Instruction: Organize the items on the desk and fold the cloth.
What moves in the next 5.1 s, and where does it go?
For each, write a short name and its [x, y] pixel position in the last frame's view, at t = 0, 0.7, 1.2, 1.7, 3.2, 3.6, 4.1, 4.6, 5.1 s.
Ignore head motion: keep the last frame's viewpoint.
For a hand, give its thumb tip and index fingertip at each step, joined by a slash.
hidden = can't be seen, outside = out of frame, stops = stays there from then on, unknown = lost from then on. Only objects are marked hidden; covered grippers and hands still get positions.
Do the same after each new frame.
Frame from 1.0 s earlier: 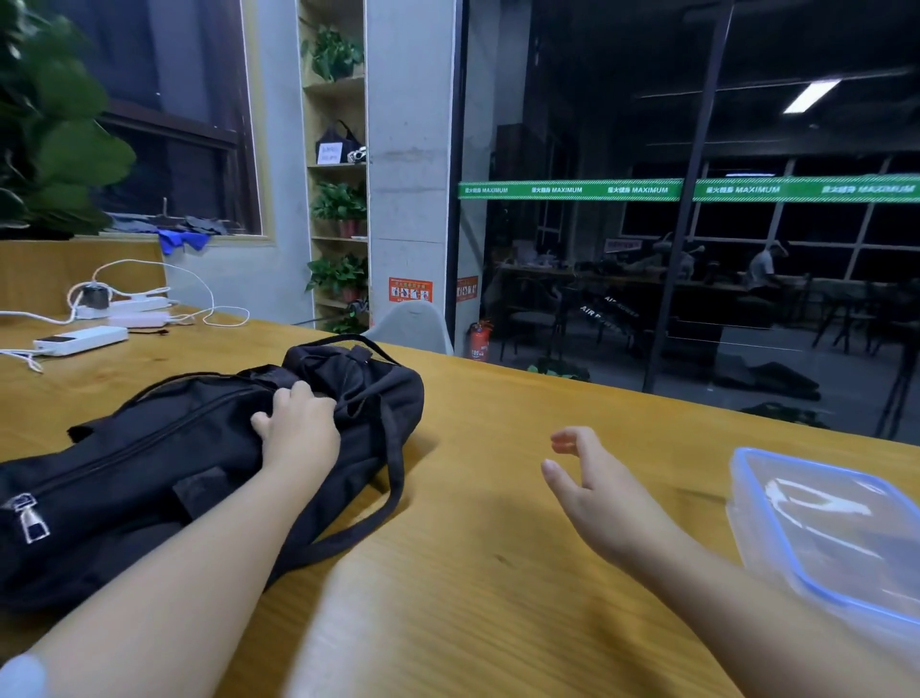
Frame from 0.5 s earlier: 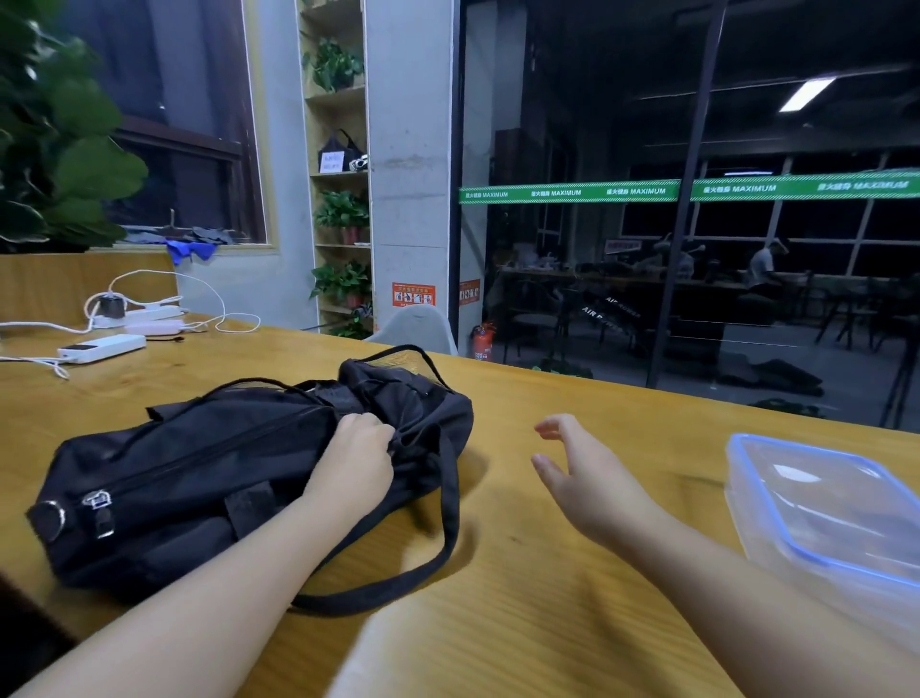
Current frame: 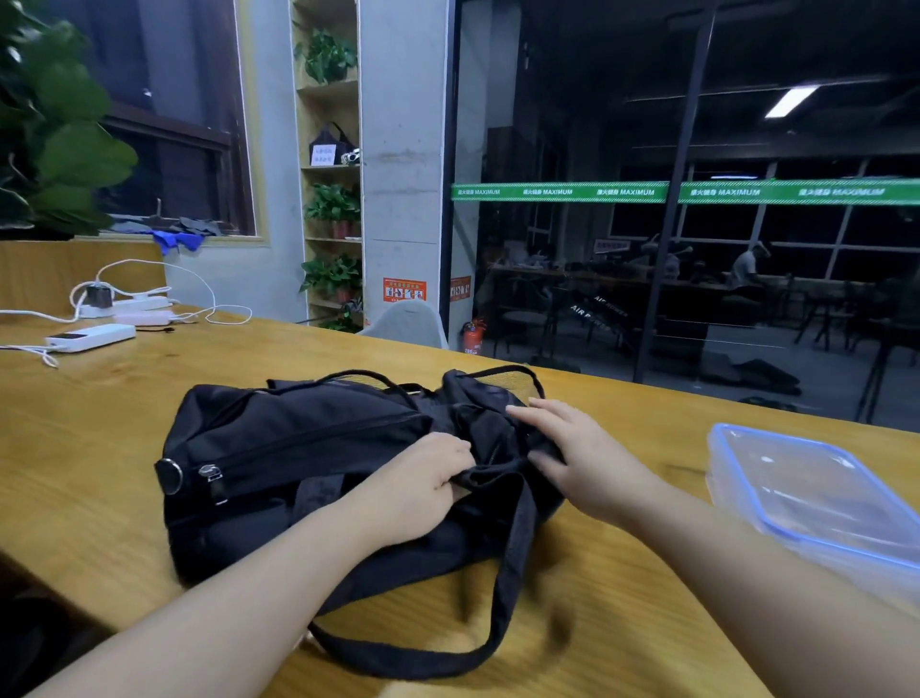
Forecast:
black duffel bag: [352, 482] [406, 515] [502, 452] [560, 420] [534, 415] [556, 414] [609, 439] outside outside
left hand: [466, 470]/[483, 469] [468, 508]/[457, 396] [490, 451]/[493, 363] [511, 394]/[513, 387] [498, 399]/[485, 382] [593, 455]/[585, 427] [646, 449]/[649, 433] outside outside
right hand: [528, 448]/[501, 399] [564, 418]/[552, 426] [618, 363]/[615, 370] [672, 326]/[662, 335] [589, 423]/[608, 413] [604, 428]/[611, 416] [744, 454]/[717, 413] outside outside

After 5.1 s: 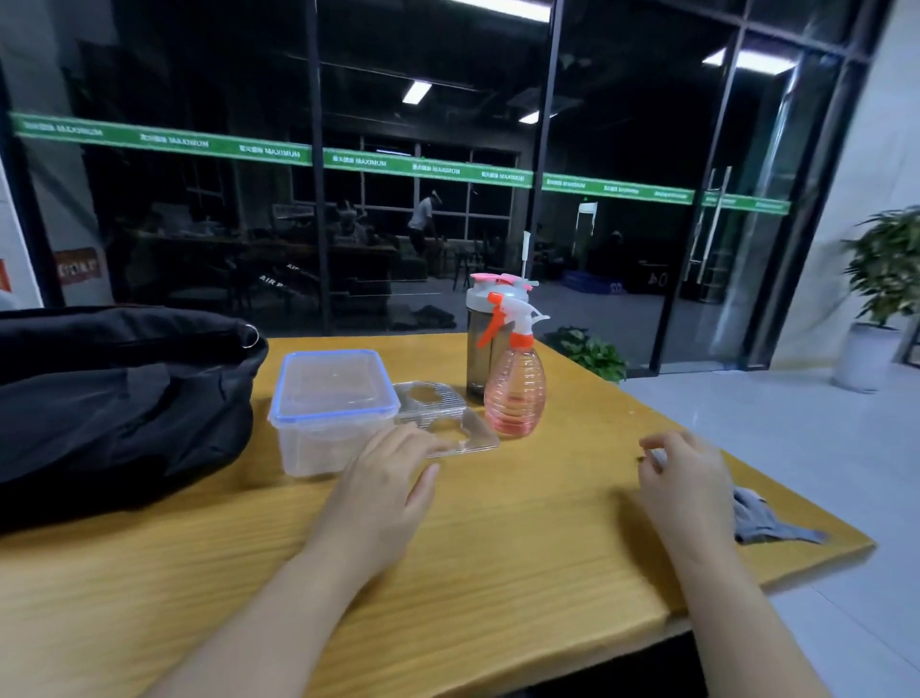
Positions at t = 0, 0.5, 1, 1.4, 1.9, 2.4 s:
gray striped cloth: [750, 515] [686, 472] [397, 426] [317, 408] [320, 426] [325, 464]
left hand: [438, 462]/[456, 441] [440, 463]/[449, 451] [424, 447]/[427, 423] [325, 395]/[335, 393] [318, 442]/[327, 424] [273, 494]/[313, 481]
right hand: [654, 457]/[645, 448] [687, 458]/[677, 453] [454, 432]/[436, 424] [355, 456]/[363, 403] [410, 394]/[395, 406] [381, 461]/[384, 462]

